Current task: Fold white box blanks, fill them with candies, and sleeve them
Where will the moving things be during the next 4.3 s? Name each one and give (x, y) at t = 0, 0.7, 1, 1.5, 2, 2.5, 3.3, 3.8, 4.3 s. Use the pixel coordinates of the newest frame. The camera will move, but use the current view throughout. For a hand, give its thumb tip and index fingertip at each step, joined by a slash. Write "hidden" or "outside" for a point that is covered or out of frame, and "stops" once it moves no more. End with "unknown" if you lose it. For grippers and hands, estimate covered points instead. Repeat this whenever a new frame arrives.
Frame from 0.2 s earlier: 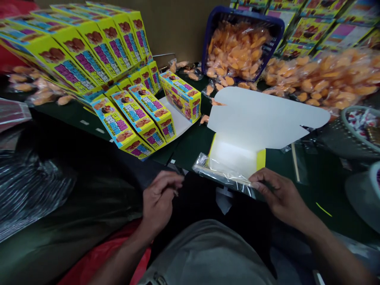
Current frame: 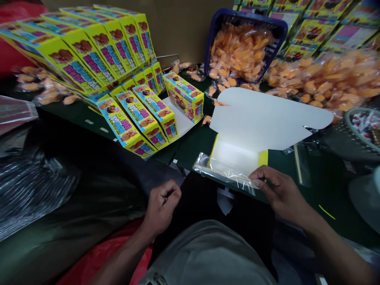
clear packet of wooden sticks: (224, 173) (214, 184) (211, 182) (212, 182) (222, 182) (230, 188) (253, 155) (257, 148) (246, 153)
clear plastic sleeve: hidden hidden hidden hidden hidden hidden (230, 176) (224, 167) (217, 160)
left hand: (178, 191)/(177, 202) (180, 181)/(181, 182) (174, 176)/(175, 179) (172, 180)/(177, 170) (183, 179)/(191, 173) (211, 171)/(208, 178) (221, 177)/(217, 187) (207, 163)/(203, 167) (200, 159)/(199, 163)
right hand: (256, 180)/(253, 182) (247, 187)/(244, 189) (246, 187)/(241, 188) (244, 187)/(241, 188) (256, 194)/(252, 193) (262, 200)/(259, 201) (272, 184)/(264, 180) (277, 177)/(270, 174) (268, 181)/(263, 176)

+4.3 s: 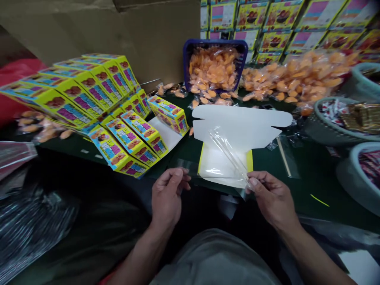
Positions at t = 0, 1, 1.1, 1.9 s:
clear packet of wooden sticks: (229, 157) (236, 156) (231, 165) (218, 166)
clear plastic sleeve: (199, 169) (180, 194) (178, 197) (213, 205)
left hand: (183, 170)/(183, 174) (170, 174)/(170, 180) (174, 180)/(174, 187) (210, 192)/(212, 194)
right hand: (251, 180)/(248, 176) (261, 173)/(257, 178) (262, 175)/(260, 180) (231, 154)/(230, 156)

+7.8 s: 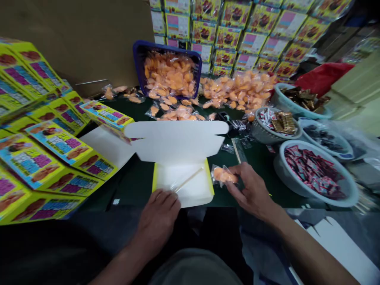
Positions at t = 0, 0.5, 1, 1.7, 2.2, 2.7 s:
open white and yellow box: (181, 162) (196, 162) (195, 161) (194, 161) (192, 160) (185, 147)
wrapped orange candy: (220, 173) (179, 175) (183, 169) stops
wrapped orange candy: (227, 178) (216, 182) (205, 186) (197, 194) (196, 189) (194, 175)
left hand: (172, 207)/(180, 205) (186, 209)/(185, 210) (184, 204)/(187, 205) (184, 202)/(189, 197) (181, 202)/(191, 191) (180, 192)/(189, 179)
right hand: (228, 181)/(227, 175) (187, 178)/(185, 173) (205, 189)/(204, 185) (198, 193)/(201, 196) (201, 190)/(200, 192) (228, 194)/(228, 193)

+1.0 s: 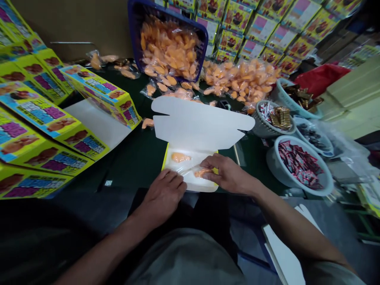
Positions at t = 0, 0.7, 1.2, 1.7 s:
open white and yellow box: (194, 147) (194, 147) (192, 146) (185, 132)
wrapped orange candy: (202, 173) (193, 180) (193, 175) (192, 162)
left hand: (181, 189)/(184, 190) (181, 186)/(186, 182) (178, 186)/(188, 176) (177, 176)/(187, 165)
right hand: (204, 174)/(203, 171) (196, 178)/(197, 182) (198, 176)/(197, 178) (226, 181)/(225, 180)

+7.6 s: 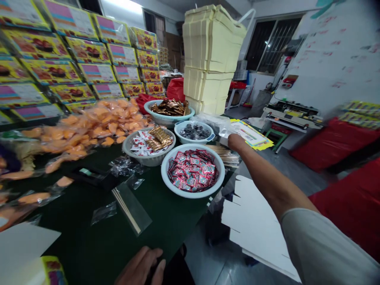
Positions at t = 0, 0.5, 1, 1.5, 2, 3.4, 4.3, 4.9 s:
small foil tray: hidden (233, 121) (133, 269) outside outside outside outside outside
red and silver sachet: hidden hidden hidden hidden outside outside (126, 280) (126, 280)
small clear packet with dark contents: (104, 212) (104, 212) (104, 212) (104, 212) (104, 212) (104, 212) (123, 245) (139, 283)
right hand: (225, 142)/(229, 141) (231, 130)/(232, 131) outside outside/(111, 281) outside/(132, 284) outside/(143, 283) (117, 255)/(116, 249) outside

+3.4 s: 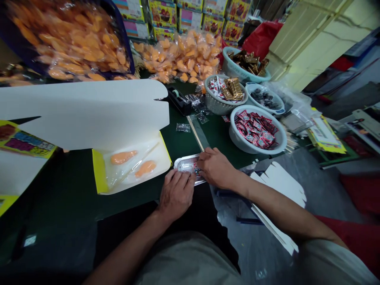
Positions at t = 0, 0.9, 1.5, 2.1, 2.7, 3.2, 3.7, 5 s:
red and silver sachet: (195, 171) (191, 164) stops
small clear packet with dark contents: (183, 127) (199, 145) (198, 170) (196, 164) stops
wrapped orange candy: hidden hidden hidden hidden hidden hidden (190, 72) (196, 182)
wrapped orange candy: hidden hidden hidden hidden hidden hidden (203, 87) (217, 152)
pair of wrapped orange candies: hidden hidden hidden hidden hidden hidden (203, 72) (218, 126)
left hand: (192, 183)/(197, 175) (193, 183)/(196, 177) (190, 179)/(201, 169) (190, 173)/(199, 165) unknown
right hand: (199, 172)/(203, 170) (203, 144)/(198, 143) (206, 170)/(206, 171) (217, 96)/(211, 95) (151, 81)/(149, 72) (160, 83)/(165, 82) (195, 78)/(197, 80) (211, 184)/(209, 180)

